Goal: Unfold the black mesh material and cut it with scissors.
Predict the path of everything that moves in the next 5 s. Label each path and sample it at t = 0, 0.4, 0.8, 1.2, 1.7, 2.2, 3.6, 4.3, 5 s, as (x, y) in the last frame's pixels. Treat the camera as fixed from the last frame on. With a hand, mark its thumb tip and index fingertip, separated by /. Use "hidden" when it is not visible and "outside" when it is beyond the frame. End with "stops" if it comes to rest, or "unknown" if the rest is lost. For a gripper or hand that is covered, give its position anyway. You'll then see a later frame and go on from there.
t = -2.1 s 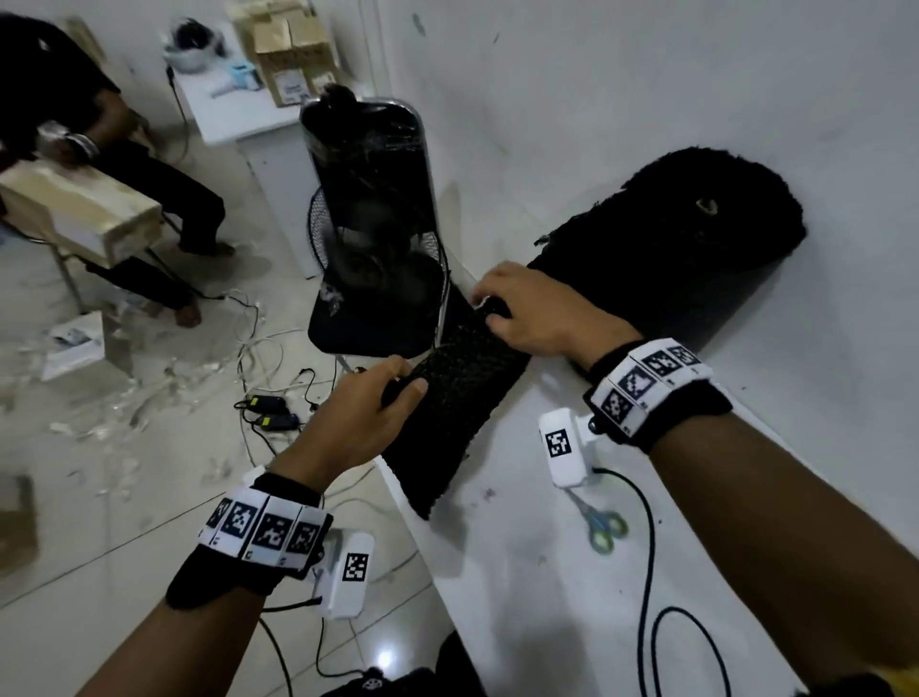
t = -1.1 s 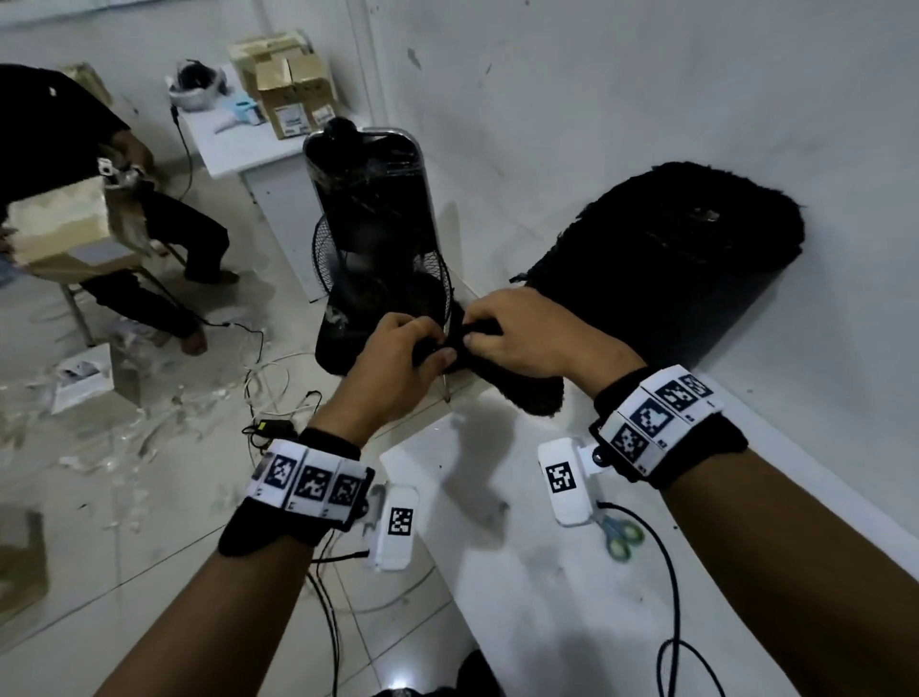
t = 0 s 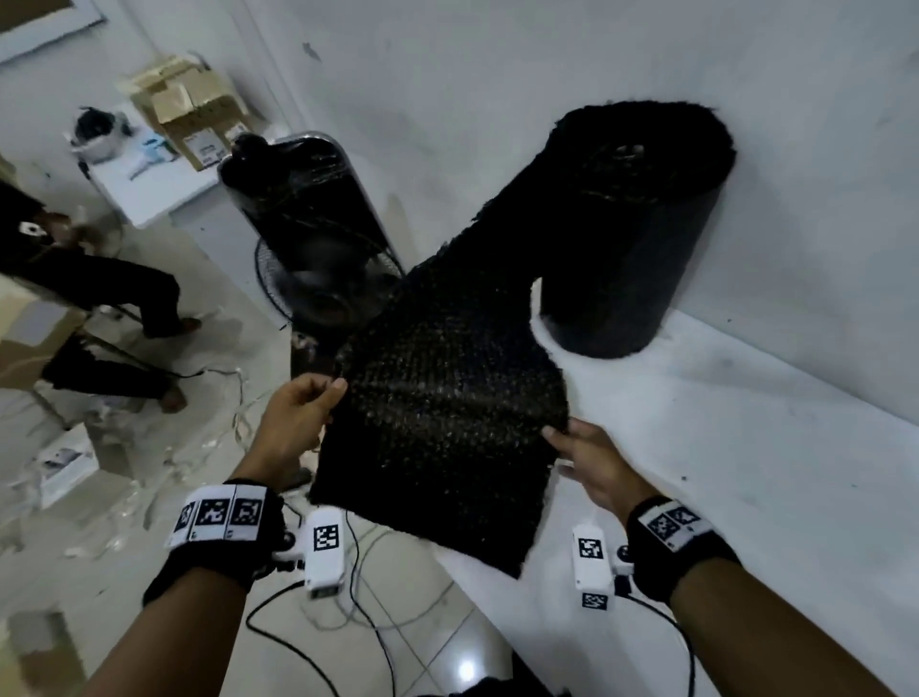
black mesh roll: (538, 259) (555, 272) (559, 283) (564, 288) (556, 282) (560, 282) (564, 285) (541, 277) (550, 273)
blue-handled scissors: (625, 497) (625, 497) (625, 497) (625, 497) (625, 497) (625, 497) (613, 491) (599, 526) (573, 501)
left hand: (342, 380)/(335, 399) (369, 386)/(362, 357) (364, 397)/(385, 379) (372, 388)/(376, 374) (484, 412)/(489, 393) (455, 402)/(464, 376) (500, 459)/(504, 451) (471, 448)/(477, 430) (473, 439)/(481, 424)
right hand: (542, 428)/(539, 423) (594, 417)/(603, 385) (623, 438)/(618, 409) (622, 443)/(625, 438) (616, 448)/(619, 425) (533, 421)/(523, 410) (633, 513)/(633, 501) (616, 571)/(590, 534) (583, 533)/(559, 511)

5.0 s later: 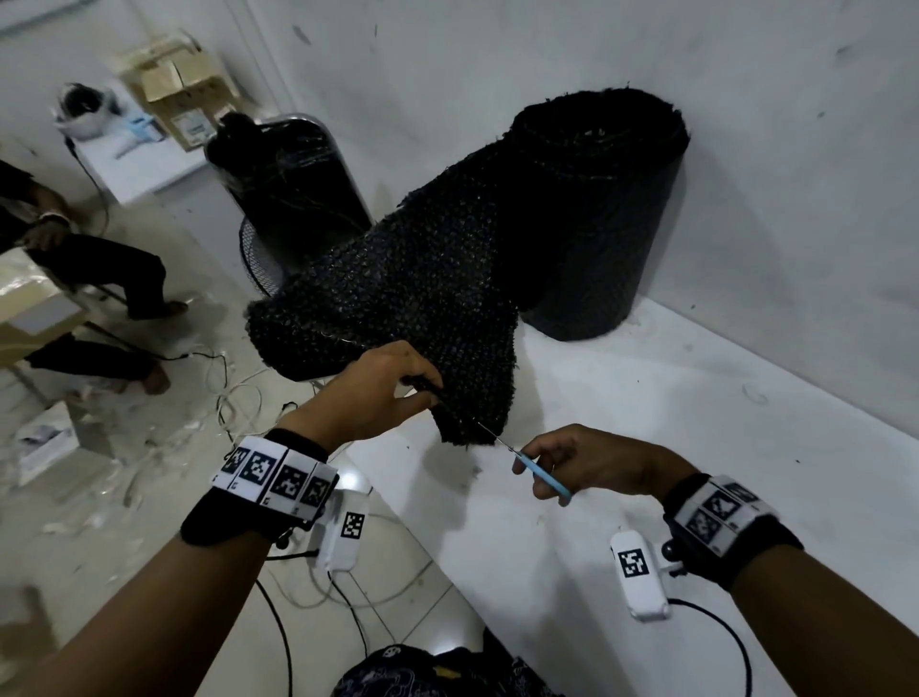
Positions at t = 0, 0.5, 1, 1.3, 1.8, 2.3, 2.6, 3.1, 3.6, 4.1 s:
blue-handled scissors: (528, 464) (529, 451) (531, 448) (524, 439) (520, 430) (513, 415) (509, 412) (500, 405) (498, 401) (493, 399)
left hand: (434, 401)/(442, 387) (439, 392)/(443, 375) (434, 390)/(439, 376) (435, 389)/(439, 379) (436, 391)/(443, 371) (443, 387)/(446, 371) (443, 386)/(447, 368) (447, 385)/(451, 368) (454, 383)/(457, 368) (464, 391)/(469, 366)
right hand: (534, 490)/(513, 472) (538, 477)/(518, 468) (544, 473)/(521, 469) (533, 463)/(512, 456) (529, 454)/(509, 446) (520, 439)/(505, 436) (516, 435)/(499, 431) (508, 429)/(492, 424) (506, 426)/(492, 422) (496, 421)/(483, 417)

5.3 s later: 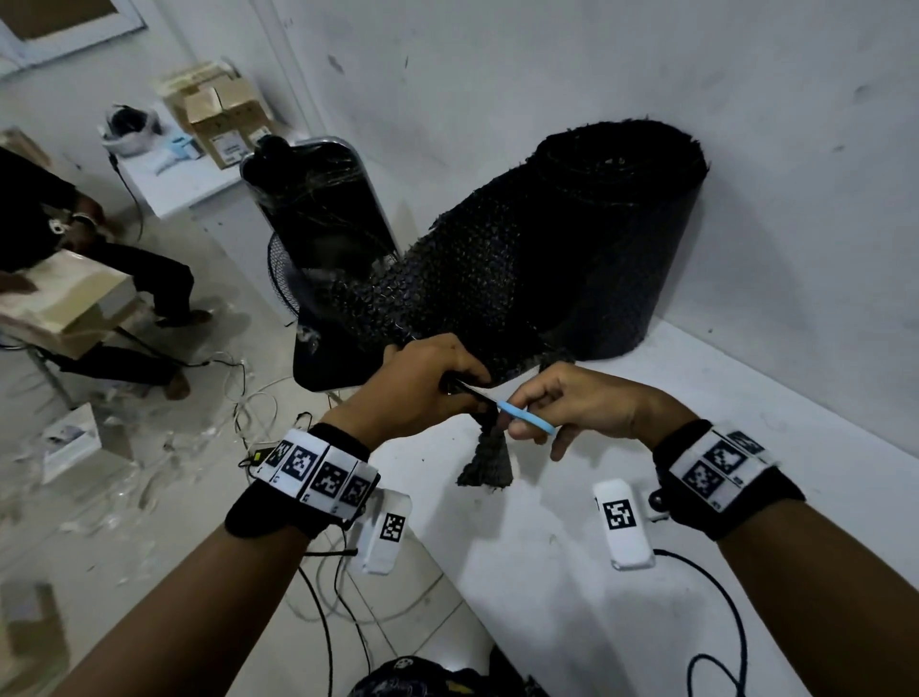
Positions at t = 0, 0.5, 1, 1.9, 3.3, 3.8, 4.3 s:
black mesh roll: (546, 259) (553, 255) (555, 258) (552, 258) (563, 252) stops
left hand: (490, 408)/(493, 381) (467, 399)/(474, 383) (481, 407)/(484, 385) (480, 399)/(484, 384) (465, 396)/(472, 366) (481, 397)/(477, 381) (458, 393)/(462, 358)
right hand: (513, 430)/(497, 426) (522, 434)/(509, 432) (519, 433)/(503, 434) (523, 431)/(507, 429) (531, 431)/(513, 429) (517, 422)/(500, 423) (530, 431)/(514, 428)

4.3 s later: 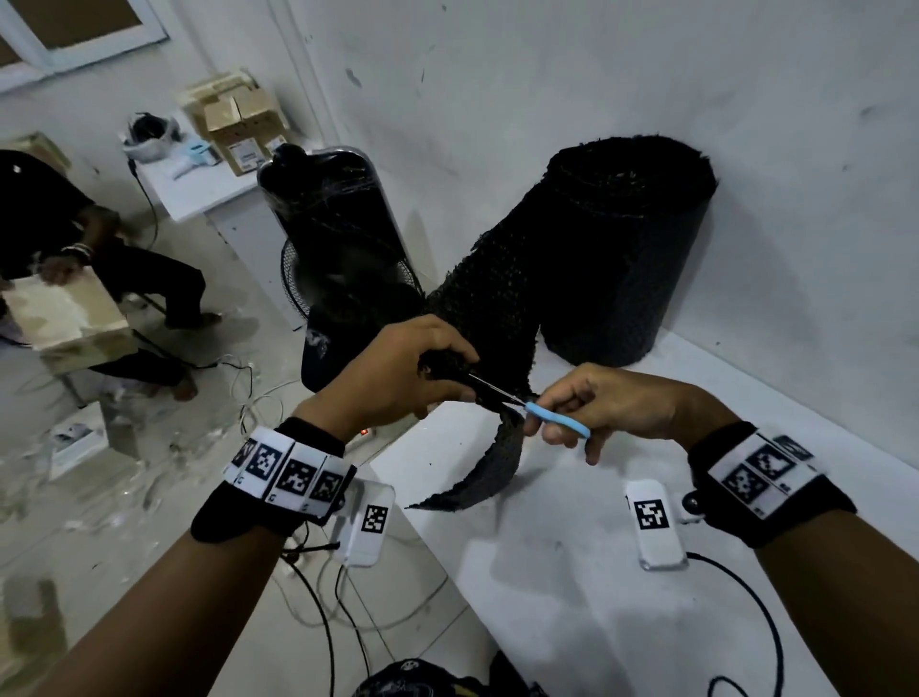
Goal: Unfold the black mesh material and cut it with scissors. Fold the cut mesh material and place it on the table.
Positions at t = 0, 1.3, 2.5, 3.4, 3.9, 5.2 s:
black mesh roll: (582, 262) (580, 260) (595, 275) stops
cut black mesh piece: hidden hidden (471, 472) (511, 486) (599, 498) outside
blue-handled scissors: (536, 410) (536, 402) (555, 411) hidden hidden hidden
left hand: (471, 396)/(476, 362) (476, 394)/(476, 374) (473, 387)/(486, 376) (531, 427)/(538, 416) (607, 443)/(619, 397) (843, 670)/(876, 654)
right hand: (542, 435)/(525, 432) (542, 419)/(516, 424) (547, 432)/(556, 414) (563, 495)/(568, 472) (655, 500)/(670, 454) outside

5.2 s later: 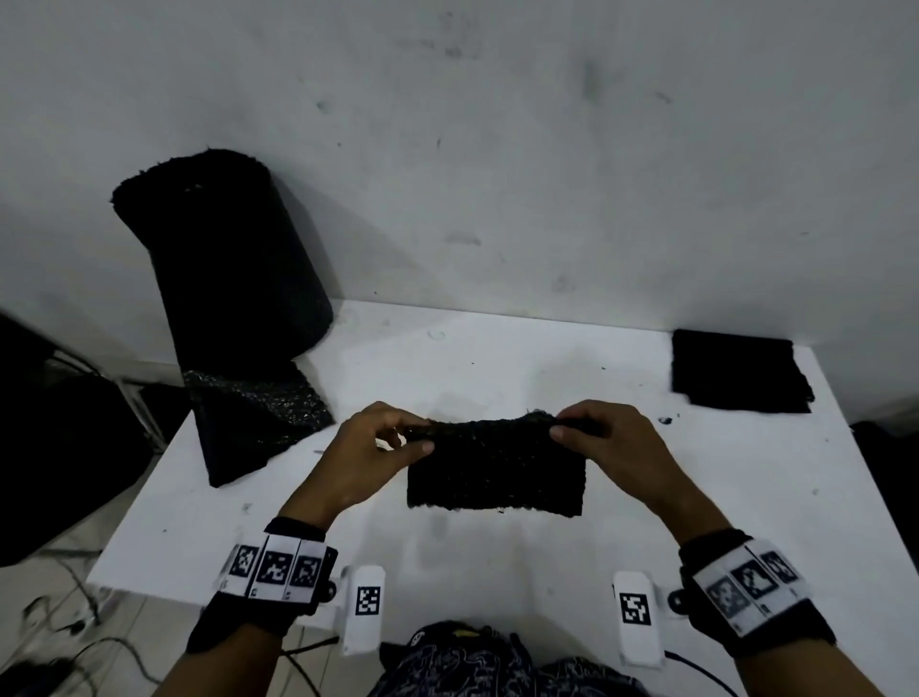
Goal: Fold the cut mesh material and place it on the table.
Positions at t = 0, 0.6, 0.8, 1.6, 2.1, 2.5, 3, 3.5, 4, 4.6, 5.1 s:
cut black mesh piece: (497, 464) (521, 429) (531, 425) (592, 407) (737, 392) (742, 369) (742, 371) (733, 371) (729, 369) (732, 372) (738, 371)
left hand: (427, 447)/(429, 426) (452, 393)/(437, 375) (467, 415)/(467, 373) (536, 396)/(541, 345) (687, 382)/(681, 338) (701, 365)/(693, 330) (751, 387)/(728, 360) (747, 388)/(727, 347) (743, 389)/(713, 337) (737, 382)/(718, 349) (718, 375)/(702, 341)
right hand: (554, 436)/(554, 426) (573, 415)/(608, 383) (583, 401)/(596, 383) (655, 400)/(654, 361) (783, 393)/(781, 348) (787, 365)/(781, 332) (773, 355)/(771, 340) (750, 358)/(752, 345) (751, 355)/(767, 340) stops

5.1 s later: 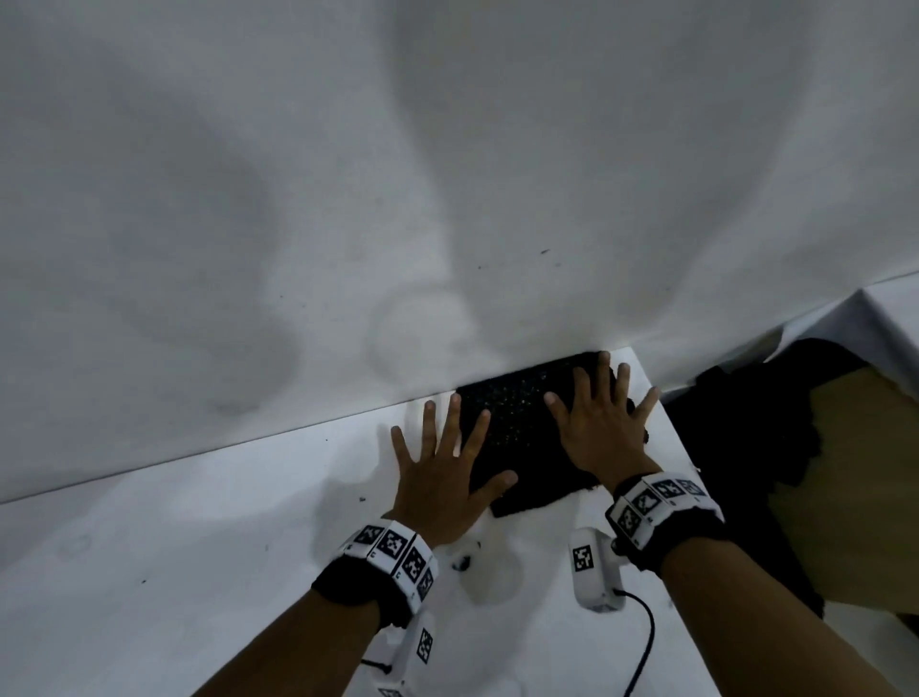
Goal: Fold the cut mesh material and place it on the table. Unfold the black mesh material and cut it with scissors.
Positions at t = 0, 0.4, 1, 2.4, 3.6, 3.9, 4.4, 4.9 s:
left hand: (508, 474)/(482, 410) (338, 554)/(305, 494) outside unknown
right hand: (551, 394)/(576, 370) (426, 489)/(446, 447) outside outside unknown

